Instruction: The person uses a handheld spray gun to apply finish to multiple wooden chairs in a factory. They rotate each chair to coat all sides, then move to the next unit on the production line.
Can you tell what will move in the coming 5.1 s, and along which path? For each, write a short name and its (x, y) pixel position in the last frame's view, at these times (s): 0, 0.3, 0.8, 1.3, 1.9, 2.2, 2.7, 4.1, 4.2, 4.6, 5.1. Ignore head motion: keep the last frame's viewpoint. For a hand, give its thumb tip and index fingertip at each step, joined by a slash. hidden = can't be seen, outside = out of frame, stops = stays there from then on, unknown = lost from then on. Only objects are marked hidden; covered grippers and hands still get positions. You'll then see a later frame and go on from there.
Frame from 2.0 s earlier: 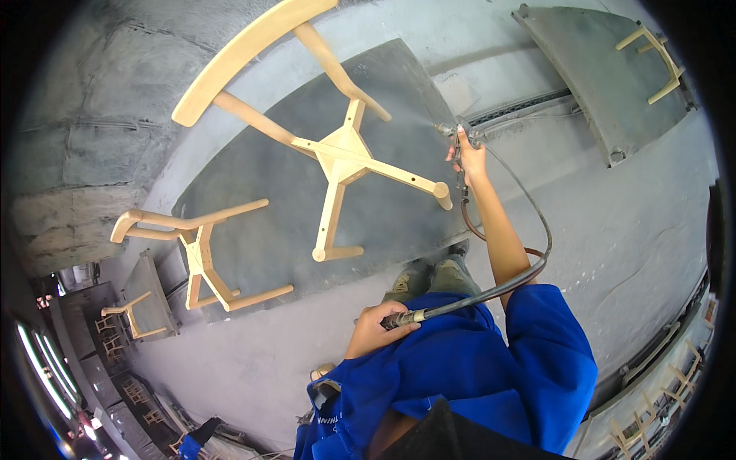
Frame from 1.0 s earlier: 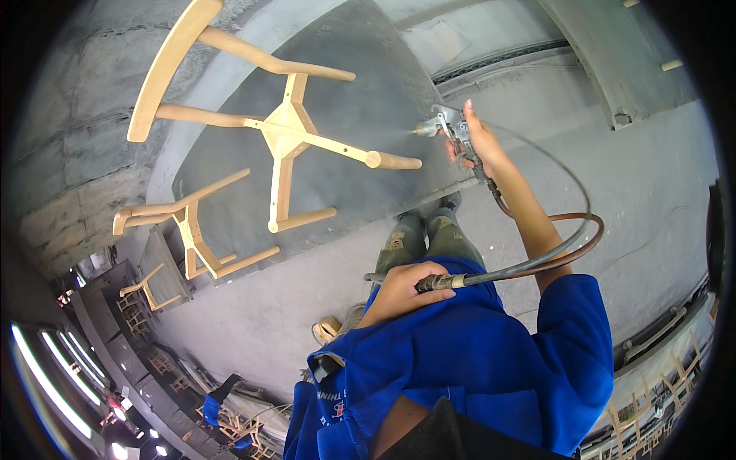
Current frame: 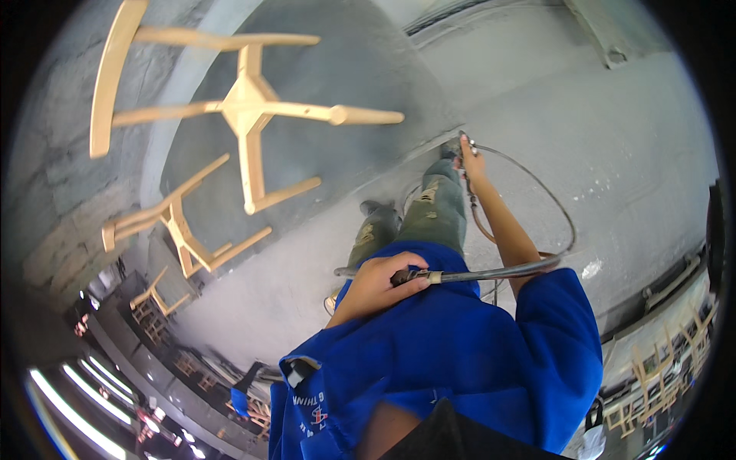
metal spray gun with hoses: (458, 149) (368, 189) (356, 205) (274, 258) (369, 211) (355, 200) (261, 264) (165, 200) (148, 214) (97, 223) (223, 255)
left hand: (426, 282)/(423, 267) (369, 303)/(369, 290) (309, 321)/(308, 308) (292, 312)/(295, 304) (290, 309)/(293, 303) (271, 305)/(274, 297) (251, 321)/(249, 304) (234, 307)/(234, 295) (226, 308)/(226, 295) (204, 309)/(211, 293) (229, 299)/(231, 289)
right hand: (465, 134)/(456, 153) (386, 174)/(363, 200) (342, 204)/(349, 209) (279, 270)/(282, 259) (358, 217)/(371, 213) (352, 205)/(365, 204) (265, 273)/(266, 270) (168, 204)/(172, 198) (155, 220)/(153, 215) (101, 227)/(96, 221) (220, 263)/(229, 256)

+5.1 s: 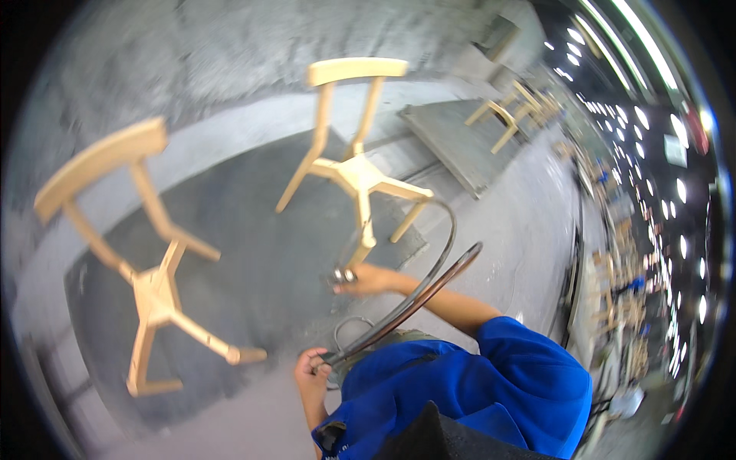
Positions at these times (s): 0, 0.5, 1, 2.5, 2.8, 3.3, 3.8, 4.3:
metal spray gun with hoses: (344, 276) (483, 296) (529, 294) (545, 200) (550, 197) (555, 191) (556, 180) (558, 176)
left hand: (330, 361)/(323, 351) (458, 327)/(452, 318) (507, 284)/(501, 291) (530, 196)/(528, 198) (541, 191)/(540, 193) (543, 181)/(542, 183) (549, 174)/(547, 175) (550, 162)/(549, 164)
right hand: (335, 290)/(339, 288) (499, 287)/(474, 300) (540, 295)/(522, 300) (550, 201)/(542, 205) (556, 200)/(548, 202) (559, 192)/(552, 192) (560, 182)/(554, 182) (562, 176)/(557, 178)

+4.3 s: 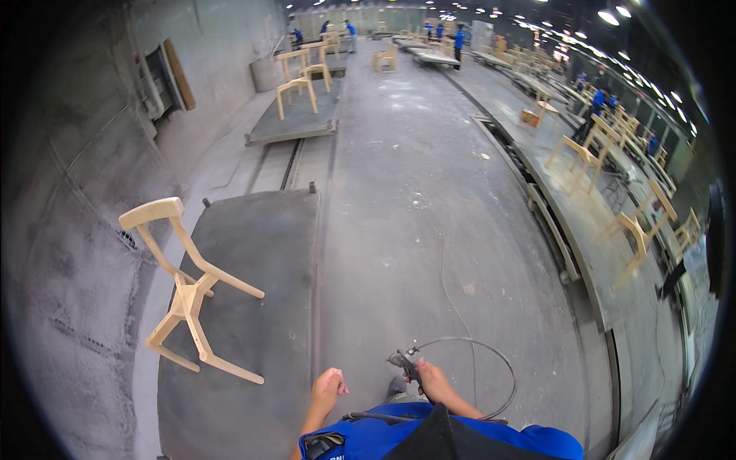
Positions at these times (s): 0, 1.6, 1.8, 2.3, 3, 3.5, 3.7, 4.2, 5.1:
metal spray gun with hoses: (406, 365) (298, 198) (307, 192) (255, 164) (292, 204) (205, 243) (216, 261) (209, 235) (202, 246)
light wooden chair frame: (186, 299) (219, 253) (233, 236) (224, 217) (186, 242) (170, 235) stops
left hand: (341, 372)/(343, 382) (227, 261)/(210, 262) (242, 227)/(233, 236) (190, 199)/(197, 209) (229, 262)/(225, 270) (208, 261)/(206, 267) (205, 260)/(204, 267) (199, 260)/(198, 267) (195, 260)/(195, 267)
right hand: (419, 360)/(407, 372) (297, 194)/(301, 205) (295, 179)/(296, 197) (262, 153)/(254, 170) (291, 197)/(294, 212) (211, 231)/(203, 247) (219, 248)/(215, 265) (215, 224)/(211, 242) (202, 245)/(205, 248)

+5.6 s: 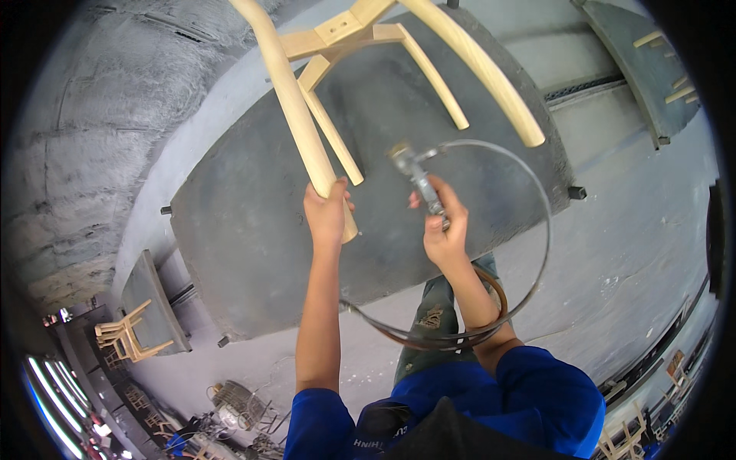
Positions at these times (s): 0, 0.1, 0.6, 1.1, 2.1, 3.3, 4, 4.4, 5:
metal spray gun with hoses: (416, 175) (405, 175) (514, 135) outside hidden (561, 264) (509, 278) (466, 292) outside
light wooden chair frame: (339, 37) (338, 38) (347, 62) (358, 85) (403, 111) (440, 117) stops
left hand: (343, 179)/(338, 181) (350, 187)/(343, 189) (384, 234)/(373, 234) (401, 252)/(386, 248) (406, 259)/(392, 254) (386, 411)/(382, 409) (368, 416)/(364, 408) (351, 415)/(343, 405) (376, 416)/(376, 393)
right hand: (436, 216)/(423, 175) (437, 205)/(411, 173) (552, 192)/(502, 132) (638, 110)/outside unknown

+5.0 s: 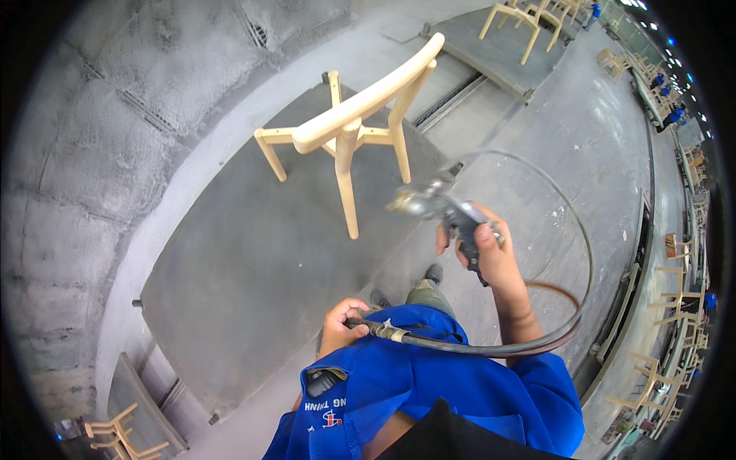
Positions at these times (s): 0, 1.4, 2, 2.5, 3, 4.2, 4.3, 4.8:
metal spray gun with hoses: (449, 212) (474, 256) (538, 150) (503, 177) (456, 229) (417, 243) (401, 247) (364, 289)
light wooden chair frame: (345, 136) (334, 160) (318, 180) stops
left hand: (373, 324)/(365, 308) (351, 255)/(329, 223) (391, 111)/(345, 101) (392, 281)/(393, 281) (387, 353)/(359, 331) (356, 361)/(343, 332) (360, 364)/(346, 336) (350, 365)/(337, 349)
right hand: (484, 217)/(441, 206) (473, 260)/(461, 256) (545, 165)/(526, 161) (526, 172)/(494, 186) (453, 221)/(450, 235) (436, 245)/(414, 254) (422, 244)/(397, 258) (380, 275)/(357, 292)

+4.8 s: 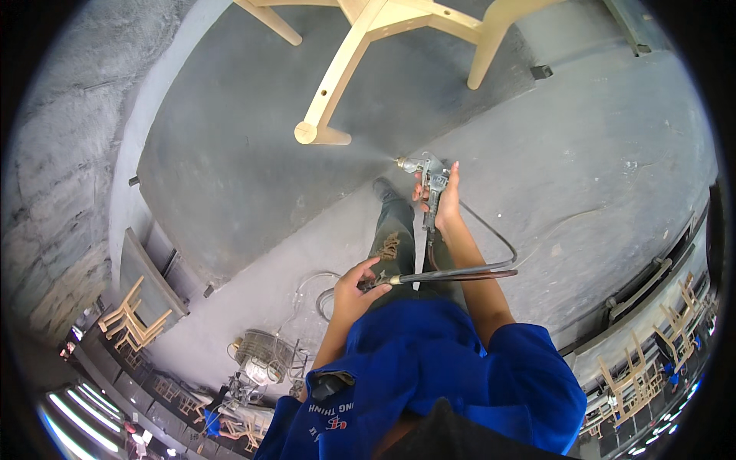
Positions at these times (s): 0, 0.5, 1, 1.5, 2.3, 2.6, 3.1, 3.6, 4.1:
metal spray gun with hoses: (431, 175) (407, 123) (402, 118) (487, 208) (549, 212) (556, 216) (575, 173) (557, 191) (585, 160)
light wooden chair frame: (389, 14) (389, 14) (389, 14) (385, 13) (324, 175) (296, 108) (334, 56) (328, 53) (344, 25)
left hand: (390, 287)/(377, 259) (369, 285)/(356, 264) (323, 229)/(312, 215) (336, 95)/(327, 109) (353, 261)/(359, 262) (360, 176)/(368, 176) (346, 163)/(302, 162) (334, 160)/(309, 160) (360, 115)/(337, 122)
right hand: (461, 162)/(419, 175) (435, 120)/(391, 123) (428, 112)/(389, 115) (519, 205)/(480, 204) (580, 214)/(538, 204) (585, 214)/(544, 209) (608, 179)/(562, 165) (583, 192)/(550, 182) (620, 175)/(574, 147)

